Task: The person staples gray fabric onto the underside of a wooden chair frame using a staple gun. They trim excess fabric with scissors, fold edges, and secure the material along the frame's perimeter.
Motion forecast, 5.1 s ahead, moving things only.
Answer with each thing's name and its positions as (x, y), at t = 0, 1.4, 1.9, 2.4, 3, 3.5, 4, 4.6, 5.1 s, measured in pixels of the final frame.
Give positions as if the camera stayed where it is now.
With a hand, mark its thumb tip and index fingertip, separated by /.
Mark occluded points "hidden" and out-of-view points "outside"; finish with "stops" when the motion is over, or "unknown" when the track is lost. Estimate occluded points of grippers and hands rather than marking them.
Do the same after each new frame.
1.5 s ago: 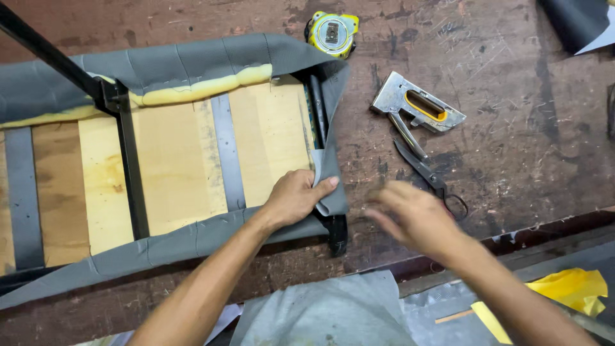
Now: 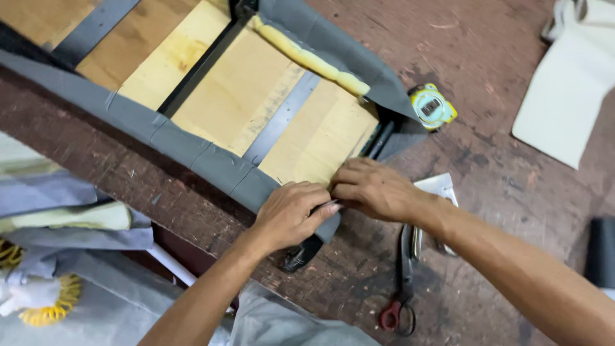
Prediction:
metal staple gun with yellow grip: (437, 197) (437, 197) (437, 197) (437, 197) (466, 189) (400, 190) (301, 165) (325, 175) (318, 197)
gray upholstery fabric: (329, 219) (338, 233) (341, 237) (350, 212) (349, 208) (347, 208) (333, 224) (342, 217) (338, 226)
red-handled scissors: (404, 284) (404, 284) (404, 284) (444, 244) (436, 250) stops
left hand: (336, 209)/(321, 207) (339, 242)/(266, 244) (328, 233)/(275, 231) (325, 225)/(272, 224) (322, 223)/(268, 223) (320, 223)/(268, 225) (318, 218)/(268, 218) (322, 217)/(270, 220) (321, 221)/(271, 226)
right hand: (343, 208)/(338, 194) (334, 218)/(334, 213) (333, 218)/(333, 211) (427, 272)/(453, 236) (441, 208)/(470, 185) (460, 185)/(434, 153) (340, 176)/(342, 160) (353, 159)/(335, 158) (364, 196)/(357, 179)

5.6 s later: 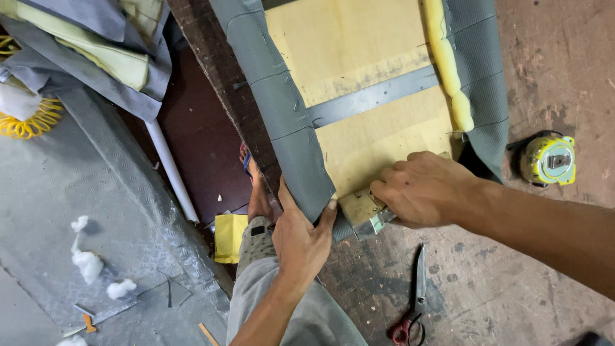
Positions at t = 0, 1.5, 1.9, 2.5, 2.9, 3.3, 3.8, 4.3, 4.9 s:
metal staple gun with yellow grip: (370, 207) (457, 286) (451, 301) (451, 301) (451, 301) (449, 293) (394, 230) (386, 199) (384, 200)
gray upholstery fabric: (340, 229) (393, 216) (380, 205) (368, 208) (396, 198) (406, 194) (402, 185) (410, 183) (410, 181)
left hand: (332, 203)/(282, 171) (383, 239)/(369, 229) (376, 229)/(361, 227) (365, 206)/(348, 199) (362, 196)/(351, 196) (367, 194)/(357, 193) (356, 188)/(346, 189) (344, 197)/(345, 190) (348, 206)/(344, 188)
right hand: (390, 218)/(395, 196) (428, 295)/(479, 283) (394, 223)/(393, 209) (377, 190)/(377, 186) (441, 246)/(469, 228) (422, 307)/(457, 292) (387, 251)/(396, 259) (377, 220)/(395, 234) (371, 215)/(393, 235)

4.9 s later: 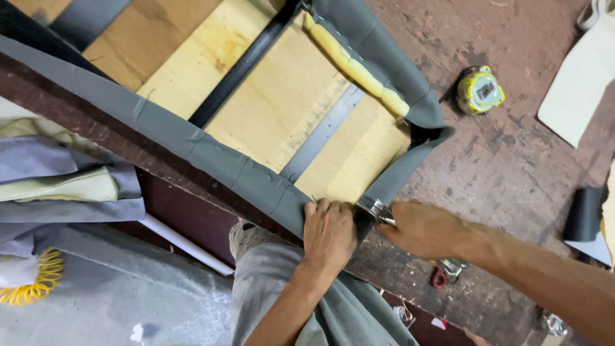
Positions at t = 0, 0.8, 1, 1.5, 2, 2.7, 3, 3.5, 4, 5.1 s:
metal staple gun with yellow grip: (381, 213) (403, 225) (453, 232) (412, 259) (409, 237) (407, 247) (407, 247) (407, 247) (407, 247) (403, 235)
gray upholstery fabric: (389, 183) (391, 183) (385, 186) (397, 193) (414, 197) (395, 202) (396, 197) (417, 176) (412, 185) (400, 182)
left hand: (359, 228)/(348, 217) (351, 218)/(349, 217) (355, 213)/(346, 214) (373, 220)/(359, 211) (398, 230)/(382, 227) (392, 220)/(360, 216) (395, 213)/(365, 214) (403, 186)/(423, 203) (396, 202)/(405, 209) (378, 195)/(383, 199)
right hand: (380, 229)/(402, 229) (394, 241)/(404, 234) (448, 239)/(445, 232) (422, 264)/(407, 254) (394, 254)/(425, 240) (364, 242)/(388, 228) (373, 229)/(390, 221) (382, 220)/(393, 217) (392, 225)/(399, 225) (377, 243)/(411, 242)

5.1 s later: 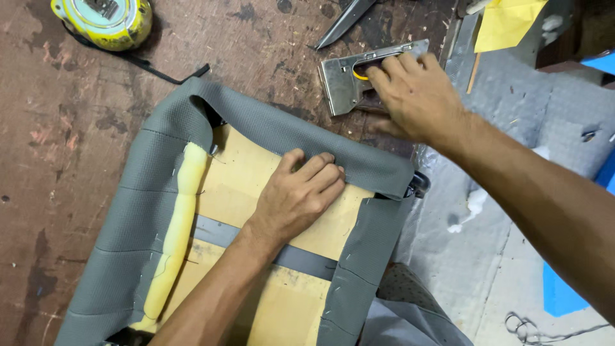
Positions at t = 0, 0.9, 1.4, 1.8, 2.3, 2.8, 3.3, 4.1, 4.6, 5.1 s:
metal staple gun with yellow grip: (363, 79) (351, 235) (351, 221) (352, 217) (386, 233) (344, 211) (330, 206) (396, 210) (346, 22) (270, 30)
gray upholstery fabric: (307, 139) (307, 135) (292, 131) (293, 128) (299, 164) (282, 146) (276, 145) (301, 145) (330, 141) (338, 129)
left hand: (336, 186)/(339, 175) (328, 187)/(330, 181) (330, 187)/(327, 182) (332, 185)/(328, 180) (275, 168)/(286, 152) (282, 179)/(281, 175) (286, 186)/(282, 183) (290, 176)/(288, 171) (283, 119)/(264, 140) (284, 104)/(292, 125)
right hand: (377, 127)/(375, 73) (345, 213)/(337, 241) (338, 197)/(341, 228) (337, 196)/(337, 216) (388, 249)/(369, 245) (332, 218)/(326, 228) (311, 199)/(302, 218) (392, 208)/(377, 223) (366, 52)/(361, 5) (298, 71)/(273, 20)

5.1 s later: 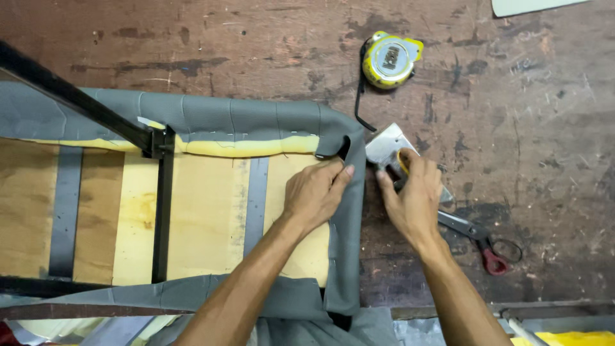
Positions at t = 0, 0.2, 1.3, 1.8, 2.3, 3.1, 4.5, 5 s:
metal staple gun with yellow grip: (396, 156) (425, 166) stops
gray upholstery fabric: (348, 216) (343, 218) (343, 182) (354, 177) (372, 174) (359, 199) (367, 172) (377, 161)
left hand: (352, 170)/(339, 182) (344, 173)/(341, 172) (340, 174)/(334, 182) (338, 173)/(325, 176) (388, 161)/(358, 173) (341, 149)/(338, 179) (360, 183)/(361, 181) (354, 137)/(358, 150)
right hand: (377, 175)/(402, 147) (362, 175)/(338, 154) (334, 160)/(331, 153) (331, 164)/(329, 159) (415, 141)/(407, 128) (436, 154)/(424, 126) (378, 153)/(364, 130) (384, 149)/(372, 123)

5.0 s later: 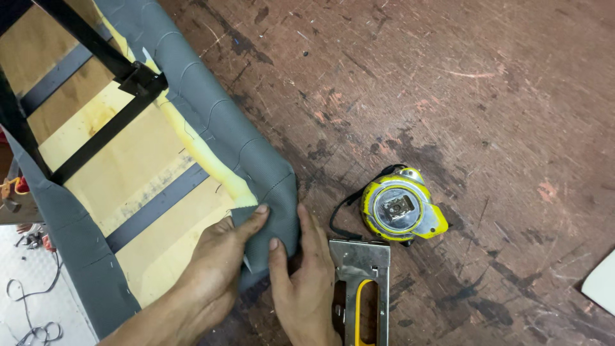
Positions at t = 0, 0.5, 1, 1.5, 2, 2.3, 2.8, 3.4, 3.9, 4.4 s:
gray upholstery fabric: (263, 240) (268, 224) (268, 241) (266, 224) (259, 199) (247, 191) (247, 200) (258, 188) (260, 197) (266, 190)
left hand: (262, 202)/(273, 214) (264, 206)/(270, 216) (256, 234)/(253, 223) (264, 231)/(270, 233) (253, 220)/(261, 202) (247, 205)/(264, 189) (226, 230)/(220, 204) (224, 179)/(232, 181) (236, 163)/(259, 156) (243, 171)/(266, 142)
right hand: (278, 238)/(305, 204) (254, 243)/(294, 251) (282, 251)/(298, 264) (275, 208)/(297, 168) (261, 234)/(267, 196) (242, 214)/(263, 173) (253, 223)/(264, 186) (250, 241)/(246, 234) (249, 229)/(243, 221) (248, 221)/(241, 214)

